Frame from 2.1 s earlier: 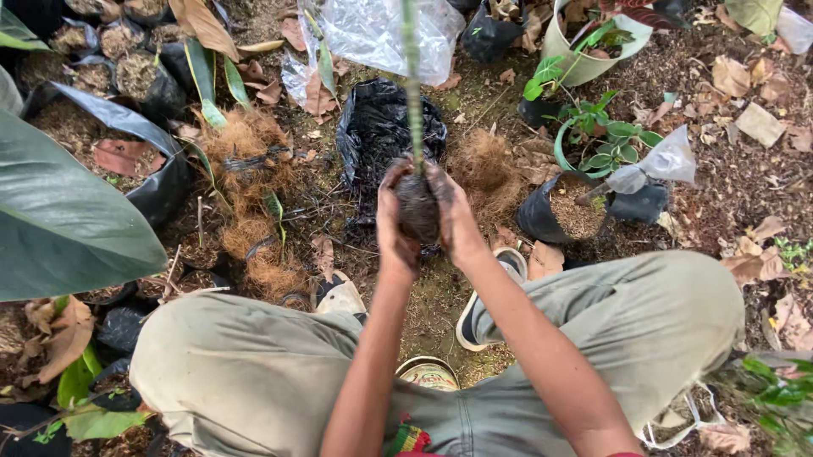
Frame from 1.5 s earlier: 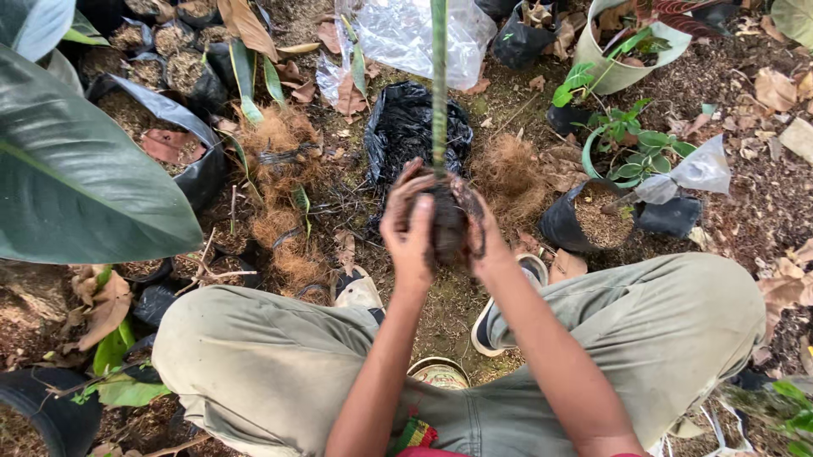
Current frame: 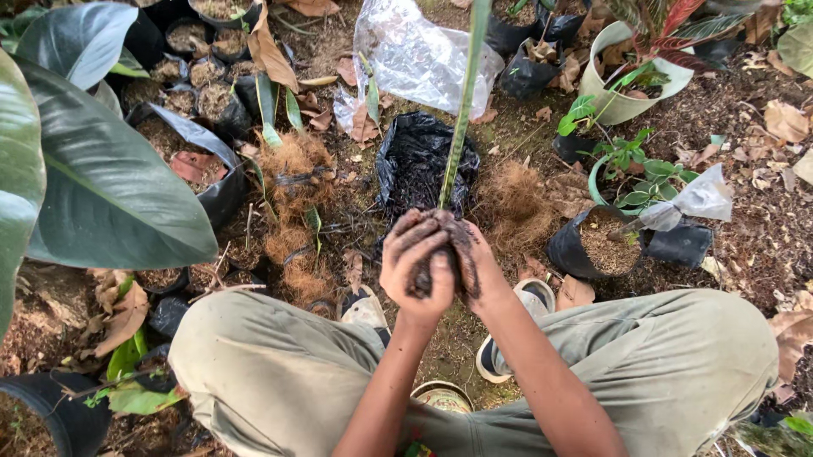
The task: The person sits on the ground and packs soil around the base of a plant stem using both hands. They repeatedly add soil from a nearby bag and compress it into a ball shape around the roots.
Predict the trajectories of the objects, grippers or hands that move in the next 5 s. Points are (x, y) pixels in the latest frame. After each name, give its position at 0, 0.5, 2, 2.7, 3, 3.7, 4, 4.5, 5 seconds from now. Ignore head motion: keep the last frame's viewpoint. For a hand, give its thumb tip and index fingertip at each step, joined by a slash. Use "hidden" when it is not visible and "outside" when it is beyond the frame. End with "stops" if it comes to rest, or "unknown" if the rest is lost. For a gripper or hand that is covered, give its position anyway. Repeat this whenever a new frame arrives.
snake plant with dark soil ball: (434, 251) (443, 250) (466, 282) (472, 297) (471, 282) (454, 287) (472, 272) (467, 265) (465, 267)
left hand: (440, 249)/(436, 227) (451, 253)/(444, 223) (466, 289)/(436, 244) (478, 296)/(475, 267) (474, 291)/(458, 257) (453, 279)/(451, 252) (468, 287)/(436, 238) (446, 268)/(428, 224) (440, 258)/(425, 222)
right hand: (450, 217)/(441, 218) (457, 212)/(441, 214) (481, 256)/(462, 254) (481, 265)/(464, 260) (488, 258)/(472, 254) (477, 266)/(461, 261) (485, 251)/(469, 246) (486, 251)/(466, 241) (484, 244)/(461, 243)

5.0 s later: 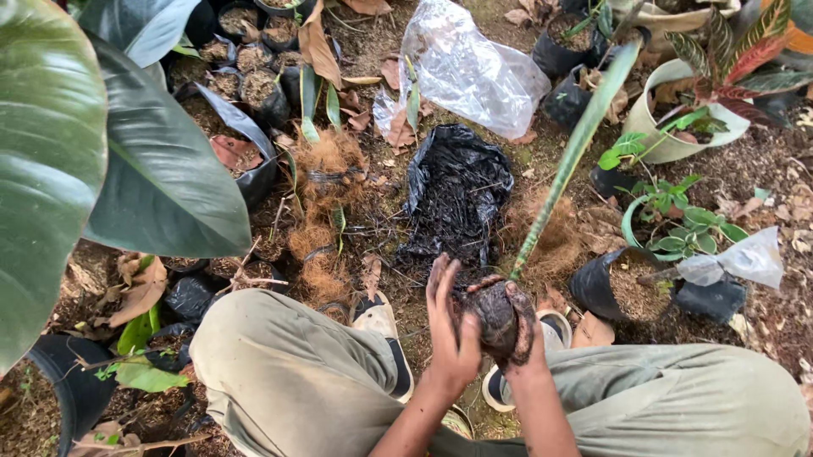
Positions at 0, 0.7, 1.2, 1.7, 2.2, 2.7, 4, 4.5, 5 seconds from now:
snake plant with dark soil ball: (493, 315) (477, 308) (479, 310) (480, 308) (479, 306) (483, 300) (503, 305) (495, 307) (496, 302)
left hand: (472, 308)/(459, 264) (478, 312)/(474, 272) (487, 317)/(482, 274) (482, 311)/(477, 270) (490, 314)/(480, 271) (489, 312)/(470, 265) (505, 326)/(482, 272) (491, 314)/(469, 262) (506, 324)/(480, 268)
right hand: (514, 292)/(488, 284) (511, 292)/(483, 285) (510, 291)/(488, 283) (511, 294)/(491, 279) (505, 294)/(489, 282) (514, 295)/(500, 283) (529, 284)/(508, 279) stops

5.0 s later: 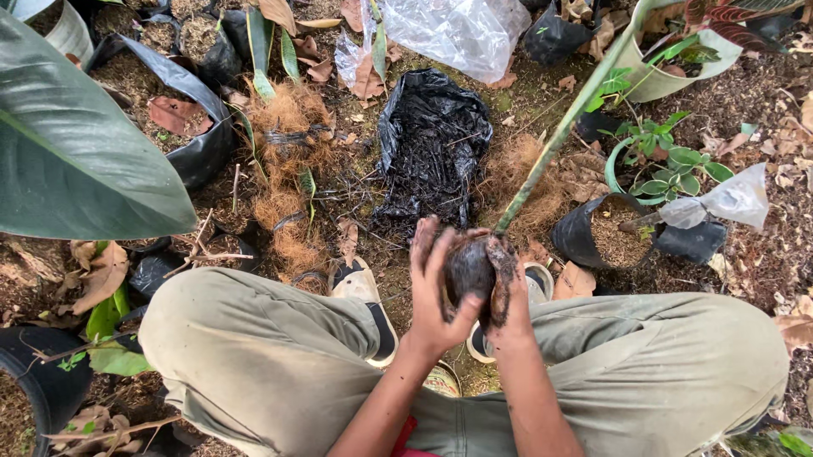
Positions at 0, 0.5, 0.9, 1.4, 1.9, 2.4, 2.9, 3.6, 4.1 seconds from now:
snake plant with dark soil ball: (469, 268) (470, 268) (470, 271) (475, 276) (474, 275) (472, 275) (475, 275) (446, 275) (431, 276)
left hand: (477, 292)/(448, 234) (481, 292)/(455, 234) (476, 293)/(455, 235) (467, 282)/(444, 229) (464, 287)/(448, 235) (456, 291)/(433, 229) (483, 302)/(468, 245) (436, 279)/(440, 241) (407, 281)/(420, 248)
right hand: (494, 250)/(476, 239) (496, 251)/(477, 240) (498, 251)/(482, 242) (496, 254)/(479, 242) (498, 246)/(475, 242) (500, 244)/(471, 243) (498, 247)/(476, 241) (481, 265)/(468, 244) (479, 270)/(452, 243)

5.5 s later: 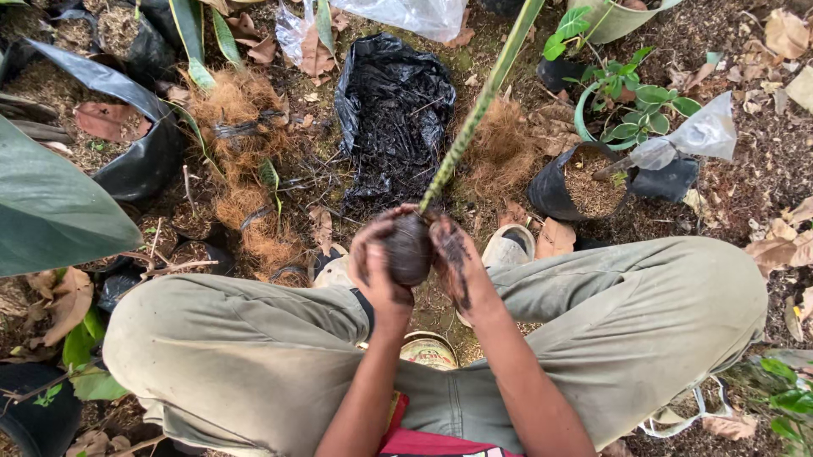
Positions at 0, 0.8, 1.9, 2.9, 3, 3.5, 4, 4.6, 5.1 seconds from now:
snake plant with dark soil ball: (406, 249) (438, 250) (409, 248) (422, 246) (418, 249) (422, 243) (417, 248) (429, 246) (425, 249)
left hand: (383, 244)/(396, 219) (441, 265)/(434, 239) (380, 238)/(392, 211) (397, 233)/(403, 201) (381, 221)/(393, 188) (402, 233)/(400, 196) (396, 241)/(396, 201) (408, 237)/(412, 202) (409, 251)/(418, 223)
right hand: (443, 233)/(421, 218) (459, 213)/(435, 211) (441, 232)/(415, 219) (441, 224)/(428, 213) (445, 223)/(431, 207) (448, 220)/(436, 203) (447, 230)/(436, 211) (458, 216)/(448, 206) (456, 221)/(436, 208)

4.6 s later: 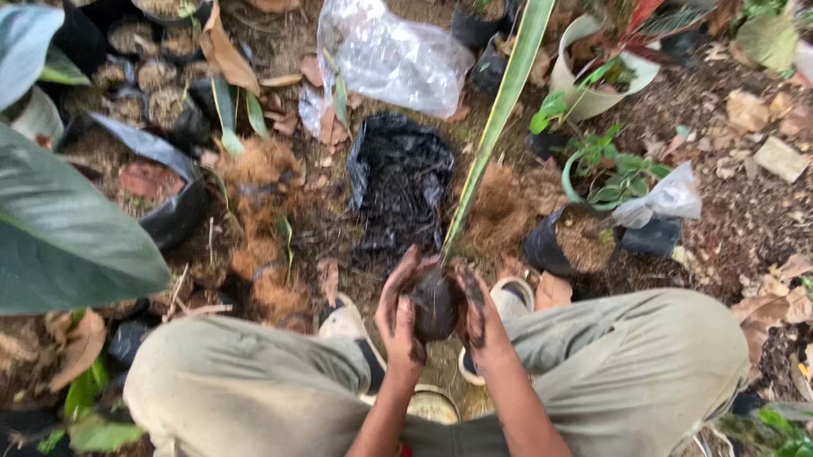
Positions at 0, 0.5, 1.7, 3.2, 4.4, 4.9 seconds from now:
snake plant with dark soil ball: (433, 303) (430, 307) (434, 294) (439, 293) (425, 291) (431, 276)
left hand: (415, 295)/(418, 263) (415, 308)/(424, 282) (439, 313)/(429, 284) (436, 305)/(420, 266) (409, 287)/(411, 261) (403, 264)/(414, 230)
right hand: (460, 276)/(450, 266) (458, 280)/(439, 268) (454, 263)/(425, 266) (455, 267)/(437, 265) (447, 268)/(423, 268) (462, 256)/(441, 252)

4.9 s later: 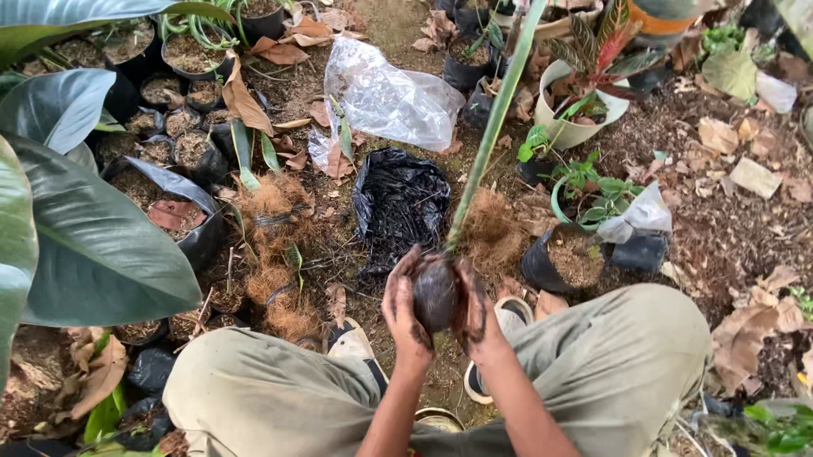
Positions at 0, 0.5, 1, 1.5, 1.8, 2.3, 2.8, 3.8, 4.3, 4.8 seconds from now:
snake plant with dark soil ball: (434, 293) (441, 269) (452, 298) (454, 288) (441, 288) (442, 289) (451, 287) (459, 276) stops
left hand: (409, 280)/(418, 252) (438, 274)/(436, 237) (457, 313)/(457, 284) (439, 300)/(433, 263) (430, 284)/(429, 255) (420, 277)/(425, 248) (425, 276)/(425, 244) (461, 292)/(435, 240) (458, 288)/(432, 237) (467, 292)/(458, 250)
right hand: (461, 274)/(443, 272) (463, 237)/(440, 242) (458, 257)/(431, 266) (470, 257)/(448, 258) (462, 271)/(442, 268) (466, 266)/(453, 264) (466, 266)/(451, 263) (476, 257)/(460, 251) (480, 254)/(464, 250) (481, 256)/(457, 250)

